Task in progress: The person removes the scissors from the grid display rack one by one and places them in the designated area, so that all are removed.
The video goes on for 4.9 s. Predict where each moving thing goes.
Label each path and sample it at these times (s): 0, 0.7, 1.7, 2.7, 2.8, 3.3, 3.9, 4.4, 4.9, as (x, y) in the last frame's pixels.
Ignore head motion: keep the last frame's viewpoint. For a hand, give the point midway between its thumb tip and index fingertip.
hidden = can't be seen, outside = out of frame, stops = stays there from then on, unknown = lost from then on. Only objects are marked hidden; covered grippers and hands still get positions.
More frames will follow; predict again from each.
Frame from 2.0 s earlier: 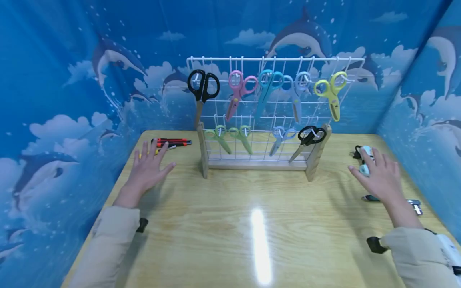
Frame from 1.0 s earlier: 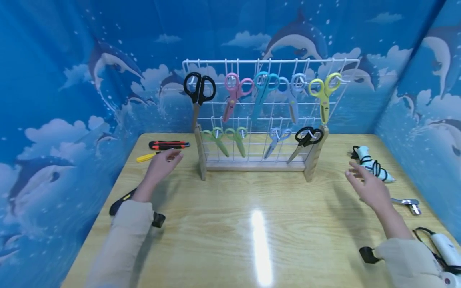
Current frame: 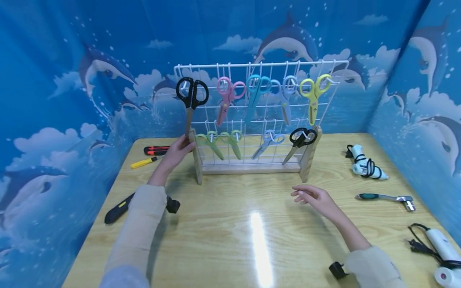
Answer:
black-handled scissors: (190, 106) (190, 106) (188, 110) (206, 171) (208, 182) (206, 219) (203, 230) stops
right hand: (295, 190) (205, 141) (186, 115) (205, 176) (208, 187) (207, 222) (202, 233) stops

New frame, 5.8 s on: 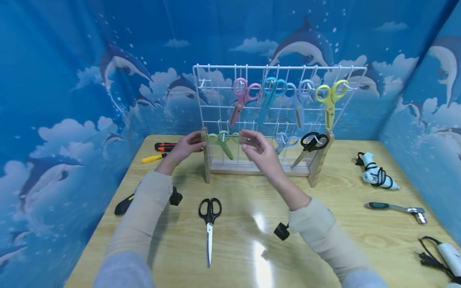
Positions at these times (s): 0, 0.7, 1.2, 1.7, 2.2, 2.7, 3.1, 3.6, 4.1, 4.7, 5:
pink scissors: (241, 102) (237, 104) (236, 106) (241, 115) (236, 189) (235, 228) (234, 230) (232, 225) stops
right hand: (241, 139) (239, 111) (236, 109) (240, 121) (237, 191) (236, 229) (234, 232) (231, 228) (233, 225) (249, 158) (251, 148)

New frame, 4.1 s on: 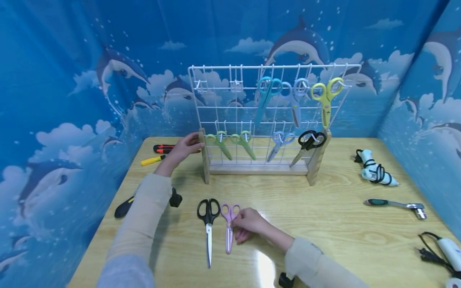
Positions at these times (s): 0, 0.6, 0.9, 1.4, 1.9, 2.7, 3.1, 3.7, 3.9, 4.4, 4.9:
light green scissors: (245, 144) (245, 144) (245, 144) (242, 148) (242, 151) (251, 205) (256, 219) (252, 223) stops
right hand: (232, 225) (247, 158) (249, 148) (242, 151) (242, 154) (251, 207) (255, 220) (253, 224) (253, 224) (255, 218) (294, 171)

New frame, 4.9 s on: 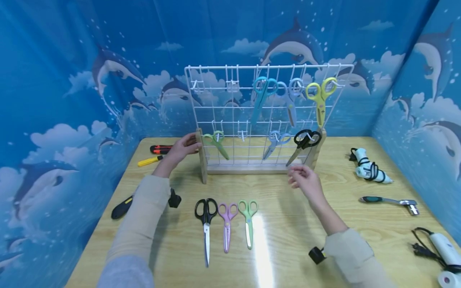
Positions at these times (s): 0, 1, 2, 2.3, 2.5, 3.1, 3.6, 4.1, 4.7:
black-handled scissors: (301, 147) (300, 149) (297, 183) (285, 207) (278, 213) (273, 220) stops
right hand: (290, 170) (300, 150) (299, 185) (285, 207) (279, 213) (274, 220) (274, 221) (278, 191) (277, 151)

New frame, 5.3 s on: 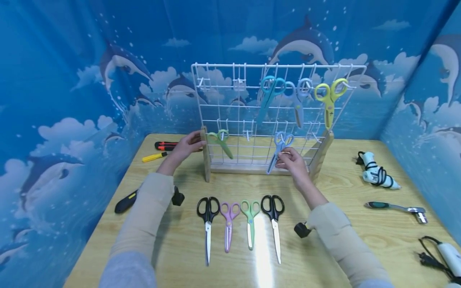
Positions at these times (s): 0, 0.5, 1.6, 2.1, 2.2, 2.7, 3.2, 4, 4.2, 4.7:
light blue scissors: (278, 151) (284, 155) (301, 213) (297, 217) stops
right hand: (280, 153) (287, 158) (302, 213) (298, 218) (298, 218) (300, 214) (326, 164) (338, 106) (334, 107) (340, 110)

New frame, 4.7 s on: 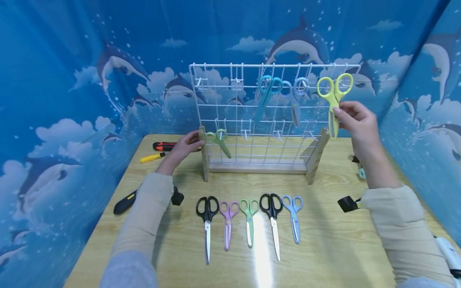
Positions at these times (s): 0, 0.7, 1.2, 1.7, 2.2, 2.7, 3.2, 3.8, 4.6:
yellow scissors: (334, 104) (348, 153) (325, 198) (319, 214) (317, 215) stops
right hand: (335, 108) (349, 157) (328, 197) (320, 214) (317, 215) (319, 212) (293, 159) (270, 111) (264, 110)

